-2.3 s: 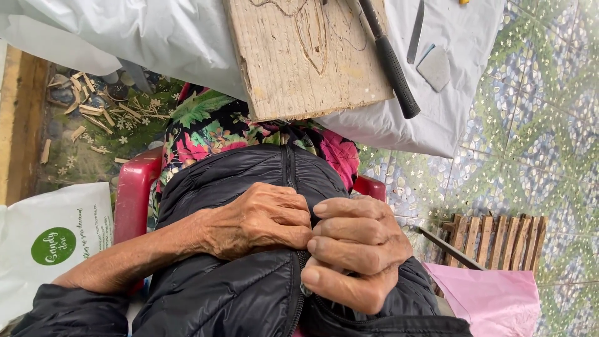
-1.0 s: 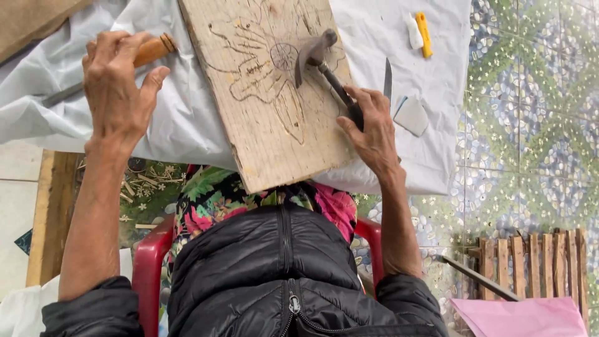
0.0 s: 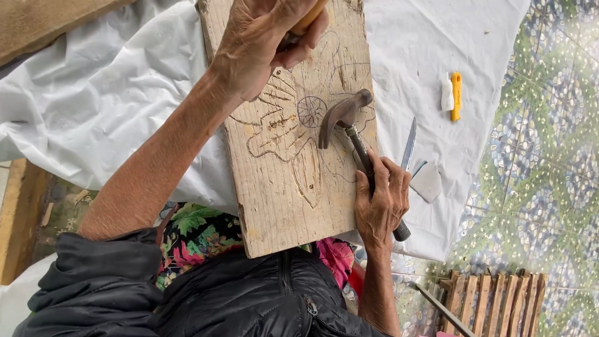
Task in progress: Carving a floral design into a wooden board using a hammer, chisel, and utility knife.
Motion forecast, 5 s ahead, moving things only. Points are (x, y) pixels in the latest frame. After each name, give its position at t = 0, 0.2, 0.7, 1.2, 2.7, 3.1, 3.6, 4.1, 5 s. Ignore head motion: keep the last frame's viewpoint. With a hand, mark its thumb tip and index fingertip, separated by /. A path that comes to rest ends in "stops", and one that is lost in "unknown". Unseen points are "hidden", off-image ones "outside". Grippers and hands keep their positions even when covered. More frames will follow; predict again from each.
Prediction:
claw hammer with black handle: (358, 147) (359, 146) (359, 145) (358, 143) (432, 72) (434, 90) (420, 88) (462, 98) (395, 155)
chisel with wooden handle: (298, 26) (306, 25) (316, 30) (332, 21) (329, 47) (332, 43) (329, 41) (335, 52) (292, 24)
left hand: outside/(291, 29) outside (323, 9)/(355, 7) (334, 26)/(355, 21) (351, 59)/(329, 61) (351, 56)/(331, 59) (350, 56)/(346, 51) (359, 66)/(339, 67) (313, 33)/(317, 40)
right hand: (363, 169)/(372, 151) (363, 169)/(372, 151) (363, 168)/(373, 150) (362, 168)/(372, 150) (434, 108)/(444, 85) (433, 115)/(439, 97) (418, 107)/(427, 91) (450, 118)/(461, 127) (390, 170)/(401, 153)

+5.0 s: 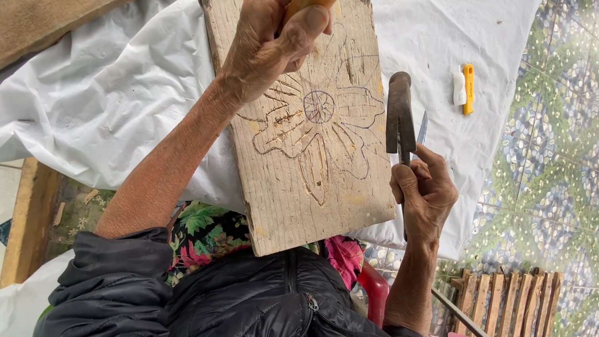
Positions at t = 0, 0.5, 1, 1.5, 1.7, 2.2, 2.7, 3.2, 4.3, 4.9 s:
claw hammer with black handle: (404, 150) (466, 107) (525, 63) (456, 130) (449, 138) (426, 130) (419, 132) (412, 131) (590, 34) (434, 84)
chisel with wooden handle: (296, 11) (318, 21) (327, 30) (249, 22) (254, 21) (267, 19) (283, 16) (283, 19) (318, 31) (323, 33)
left hand: (318, 19)/(323, 29) (335, 41)/(347, 21) (347, 52)/(345, 41) outside outside/(275, 9) (295, 4)/(300, 18) (319, 13)/(288, 34) (319, 18)/(284, 37) (347, 48)/(325, 42) (343, 50)/(334, 40)
right hand: (399, 166)/(411, 148) (453, 133)/(473, 122) (520, 67)/(549, 51) (452, 137)/(467, 118) (442, 151)/(458, 129) (419, 145)/(436, 126) (413, 144)/(429, 124) (406, 144)/(418, 122) (594, 42)/outside (433, 95)/(447, 59)

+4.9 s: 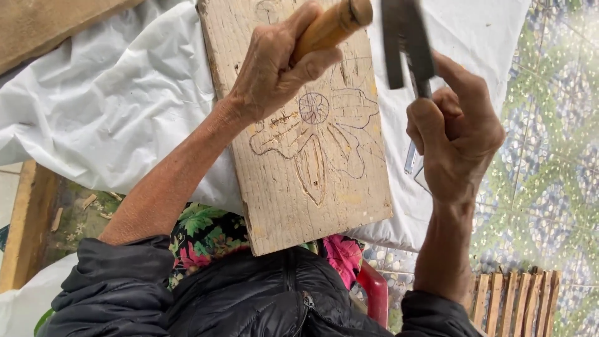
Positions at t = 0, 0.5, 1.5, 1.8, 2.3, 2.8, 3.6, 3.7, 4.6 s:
claw hammer with black handle: (421, 84) (358, 135) (359, 137) (460, 103) (532, 34) (410, 88) (352, 125) stops
chisel with wooden handle: (314, 37) (299, 33) (267, 25) (295, 23) (305, 33) (306, 30) outside outside (270, 13)
left hand: (334, 53)/(326, 43) (274, 0)/(281, 17) (301, 20)/(282, 39) (319, 36)/(317, 29) (324, 49)/(315, 38) (328, 49)/(313, 49) outside/(261, 22) outside/(261, 25) (295, 22)/(279, 36)
right hand: (421, 94)/(432, 60) (364, 154)/(365, 130) (364, 154)/(365, 130) (455, 112)/(484, 93) (532, 37)/(560, 19) (411, 114)/(421, 81) (355, 138)/(352, 117) stops

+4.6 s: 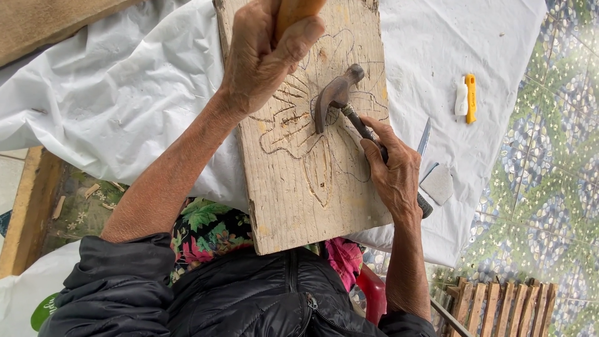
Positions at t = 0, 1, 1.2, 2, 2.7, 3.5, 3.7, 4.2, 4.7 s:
claw hammer with black handle: (361, 127) (410, 58) (438, 97) (388, 133) (423, 45) (381, 137) (372, 141) (368, 143) (375, 138)
chisel with wooden handle: (292, 14) (313, 37) (299, 7) (252, 7) (306, 29) outside outside outside (270, 6)
left hand: (318, 24)/(299, 37) (339, 50)/(323, 48) (321, 25)/(320, 4) (285, 7)/(269, 52) (319, 43)/(311, 40) outside/(237, 12) outside/(242, 8) outside/(250, 15) (290, 22)/(290, 10)
right hand: (365, 141)/(363, 121) (418, 78)/(420, 55) (443, 111)/(449, 83) (389, 149)/(395, 128) (437, 78)/(443, 36) (384, 156)/(390, 135) (375, 158)/(380, 137) (372, 159)/(375, 138) (381, 157)/(383, 138)

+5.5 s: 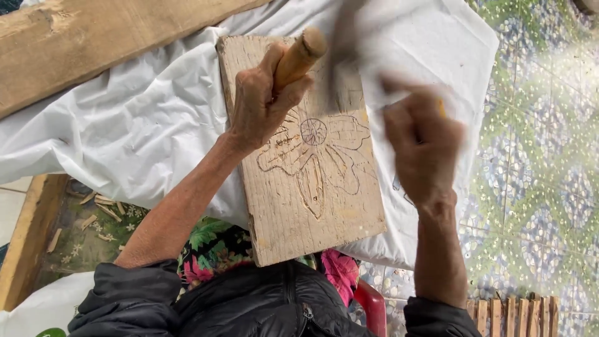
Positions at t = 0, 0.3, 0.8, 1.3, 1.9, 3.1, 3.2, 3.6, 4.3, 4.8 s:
claw hammer with black handle: (379, 75) (379, 119) (347, 155) (345, 155) (398, 140) (347, 167) (346, 167) (347, 167) (366, 108) (348, 162)
chisel with wooden handle: (290, 67) (262, 42) (204, 42) (219, 49) (292, 77) (198, 49) (199, 50) (220, 60) (270, 81) (214, 51)
left hand: (308, 77)/(290, 80) (281, 51)/(282, 43) (229, 26)/(212, 71) (248, 38)/(238, 65) (315, 88)/(298, 84) (225, 38)/(213, 71) (226, 40)/(216, 71) (243, 60)/(241, 63) (289, 91)/(279, 86) (240, 48)/(234, 60)
right hand: (393, 108)/(395, 123) (385, 136)/(386, 114) (353, 169)/(351, 151) (353, 169)/(350, 151) (402, 153)/(409, 135) (352, 183)/(354, 165) (352, 183)/(354, 165) (353, 181)/(354, 163) (381, 122)/(379, 99) (353, 178)/(358, 159)

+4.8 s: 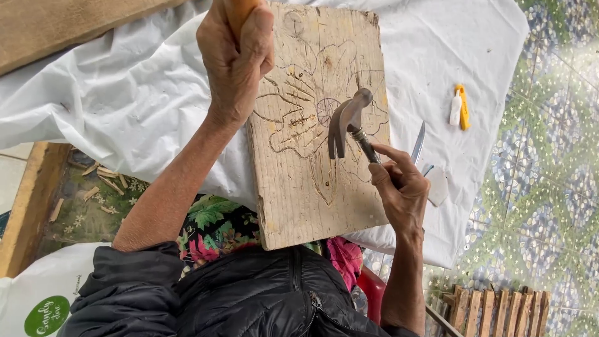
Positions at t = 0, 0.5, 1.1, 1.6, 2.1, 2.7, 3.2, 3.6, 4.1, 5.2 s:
claw hammer with black handle: (367, 150) (395, 134) (432, 151) (412, 146) (429, 94) (424, 130) (394, 154) (468, 112) (419, 143) (363, 178)
chisel with wooden handle: (239, 17) (319, 50) (265, 8) (285, 23) (335, 53) (272, 10) (269, 17) (328, 44) hidden (203, 44)
left hand: (268, 14)/(259, 29) (340, 61)/(326, 51) (286, 19)/(294, 16) (307, 29)/(312, 20) (357, 69)/(333, 64) (297, 11)/(291, 53) (301, 12)/(281, 36) (354, 60)/(328, 54) (295, 3)/(292, 30) (211, 48)/(191, 45)
right hand: (371, 167)/(377, 147) (400, 151)/(407, 135) (439, 154)/(448, 129) (410, 155)/(420, 135) (429, 120)/(428, 131) (432, 139)/(436, 118) (395, 166)/(400, 149) (470, 125)/(483, 119) (421, 160)/(423, 142) (361, 184)/(369, 179)

